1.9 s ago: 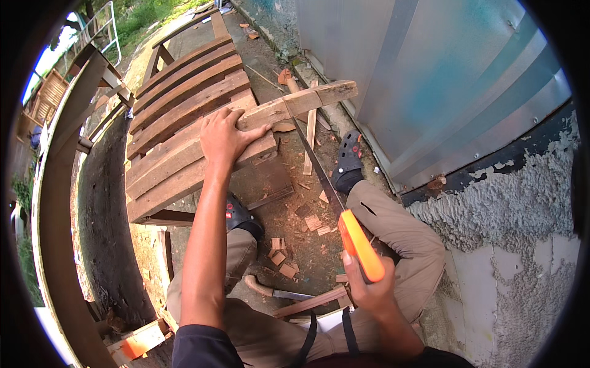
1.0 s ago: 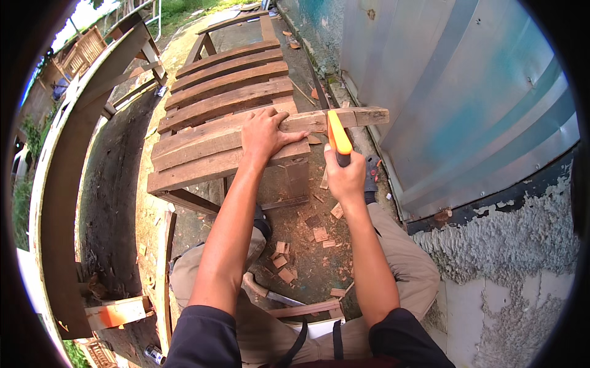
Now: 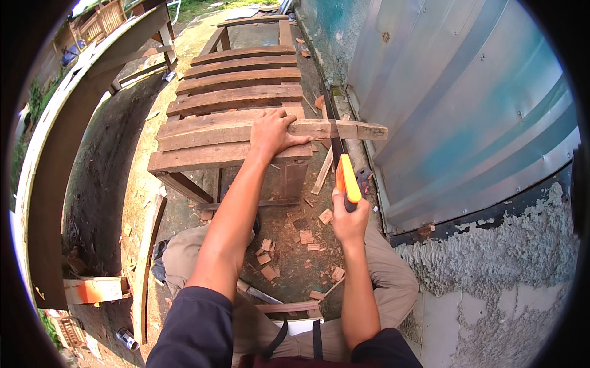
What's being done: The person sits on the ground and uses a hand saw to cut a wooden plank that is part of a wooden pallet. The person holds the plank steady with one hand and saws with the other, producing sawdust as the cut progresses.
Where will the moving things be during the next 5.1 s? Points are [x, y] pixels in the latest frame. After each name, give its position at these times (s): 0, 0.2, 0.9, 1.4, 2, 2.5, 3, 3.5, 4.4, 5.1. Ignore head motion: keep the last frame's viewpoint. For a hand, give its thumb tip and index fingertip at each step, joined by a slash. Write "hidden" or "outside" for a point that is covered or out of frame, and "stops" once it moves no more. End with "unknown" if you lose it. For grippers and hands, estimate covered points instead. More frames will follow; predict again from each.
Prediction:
hand saw with orange-yellow handle: [339, 152] [350, 222] [349, 201] [341, 116] [343, 138] [343, 239] [342, 138] [343, 159] [341, 119] [342, 129]
right hand: [337, 190]/[336, 202] [346, 270]/[346, 276] [347, 252]/[344, 260] [338, 149]/[337, 162] [341, 172]/[340, 186] [334, 280]/[334, 285] [332, 175]/[332, 187] [334, 199]/[334, 207] [333, 155]/[332, 167] [336, 167]/[335, 179]

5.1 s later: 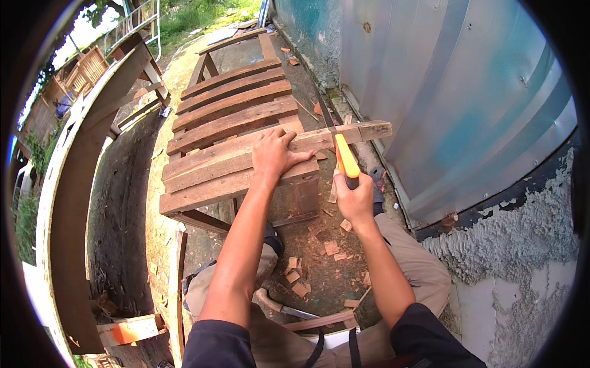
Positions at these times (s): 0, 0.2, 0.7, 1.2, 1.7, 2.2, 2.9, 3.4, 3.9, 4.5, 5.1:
hand saw with orange-yellow handle: [336, 135] [340, 175] [340, 155] [359, 246] [340, 167] [340, 146] [341, 149] [370, 232] [356, 202] [358, 200] [356, 195]
left hand: [313, 155]/[292, 135] [307, 154]/[287, 136] [310, 155]/[290, 136] [307, 156]/[287, 138] [310, 154]/[287, 135] [309, 146]/[280, 139] [311, 147]/[283, 134] [313, 146]/[284, 137] [314, 145]/[284, 135] [307, 127]/[283, 130] [291, 122]/[281, 129]
right hand: [340, 176]/[342, 188] [343, 217]/[345, 226] [344, 198]/[347, 209] [360, 289]/[361, 294] [338, 201]/[340, 205] [340, 186]/[341, 195] [340, 188]/[341, 197] [373, 282]/[373, 290] [356, 247]/[359, 259] [361, 248]/[363, 260] [359, 238]/[361, 250]

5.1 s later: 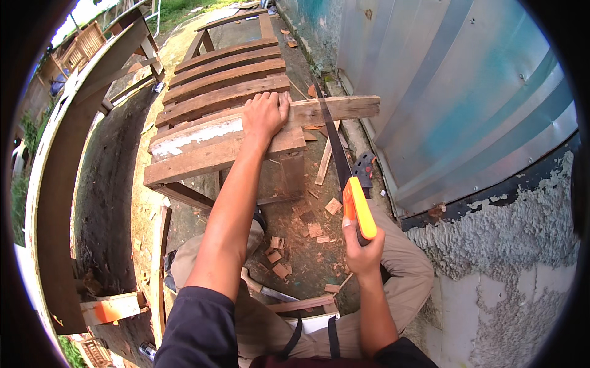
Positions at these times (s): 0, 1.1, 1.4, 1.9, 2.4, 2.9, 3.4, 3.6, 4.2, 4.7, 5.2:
hand saw with orange-yellow handle: [345, 173] [337, 163] [345, 184] [345, 198] [329, 96] [340, 129] [339, 192] [348, 199] [346, 235] [358, 253] [355, 259]
left hand: [285, 96]/[274, 103] [280, 101]/[272, 109] [279, 97]/[271, 108] [279, 97]/[271, 108] [279, 96]/[272, 107] [281, 96]/[274, 107] [278, 99]/[271, 107] [277, 99]/[271, 108] [278, 97]/[271, 105] [291, 115]/[272, 105] [291, 124]/[274, 112]
right hand: [345, 218]/[346, 231] [335, 203]/[337, 214] [342, 228]/[343, 240] [340, 240]/[341, 249] [329, 136]/[332, 149] [342, 171]/[345, 182] [334, 237]/[334, 244] [346, 240]/[346, 249] [344, 284]/[347, 292] [351, 290]/[351, 294] [347, 296]/[346, 297]

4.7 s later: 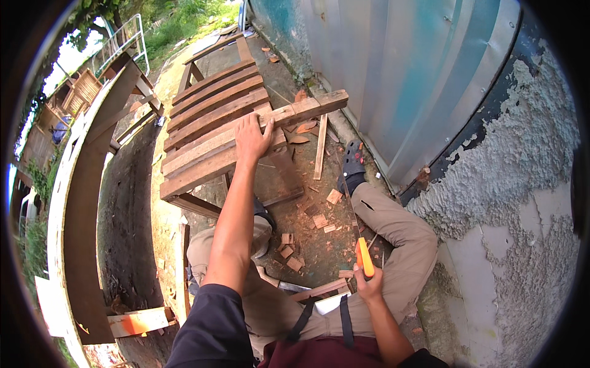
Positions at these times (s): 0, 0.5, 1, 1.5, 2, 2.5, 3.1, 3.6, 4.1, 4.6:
hand saw with orange-yellow handle: [357, 230] [354, 236] [356, 229] [327, 179] [318, 142] [327, 183] [308, 136] [306, 122] [340, 208] [307, 139]
left hand: [274, 120]/[258, 116] [275, 128]/[260, 120] [277, 126]/[257, 118] [270, 112]/[260, 122] [267, 112]/[261, 117] [264, 110]/[258, 116] stops
right hand: [356, 267]/[358, 271] [352, 272]/[352, 274] [355, 275]/[355, 279] [330, 223]/[333, 230] [324, 174]/[327, 185] [331, 219]/[335, 228] [311, 168]/[316, 176] [312, 156]/[316, 166] [344, 246]/[345, 247] [311, 172]/[315, 180]

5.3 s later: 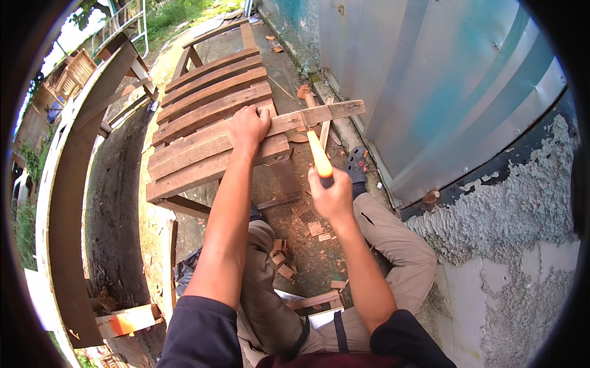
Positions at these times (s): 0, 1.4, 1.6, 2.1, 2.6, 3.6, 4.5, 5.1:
hand saw with orange-yellow handle: [310, 132] [304, 96] [324, 160] [303, 98] [350, 208] [305, 101] [307, 128] [341, 207]
wooden plank with white paint patch: [229, 140] [240, 137] [235, 139] [240, 137] [242, 140] [237, 136] [228, 137] [230, 140]
right hand: [313, 170]/[318, 182] [312, 129]/[317, 143] [336, 202]/[338, 215] [313, 131]/[318, 144] [358, 258]/[361, 263] [311, 135]/[315, 146] [308, 173]/[311, 173] [339, 236]/[342, 243]

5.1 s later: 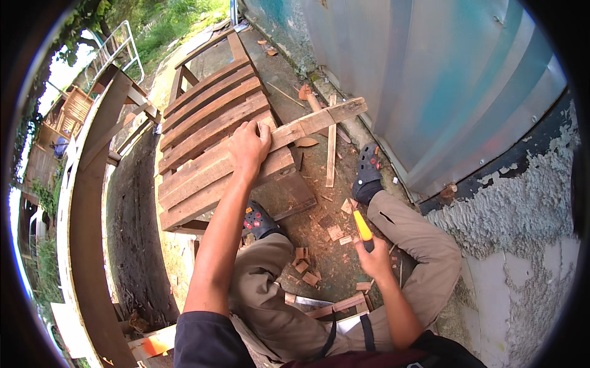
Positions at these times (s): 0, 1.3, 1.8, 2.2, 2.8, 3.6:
hand saw with orange-yellow handle: [355, 211] [353, 238] [348, 232] stops
wooden plank with white paint patch: [231, 160] [229, 148] [246, 129] [243, 134] [230, 158] [237, 155]
left hand: [264, 122]/[257, 129] [279, 122]/[259, 124] [270, 112]/[257, 115] [267, 108]/[252, 116] [285, 135]/[266, 126] [290, 143]/[263, 124]
right hand: [356, 241]/[360, 247] [355, 260]/[359, 260] [360, 261]/[358, 252] [363, 257]/[359, 253] stops

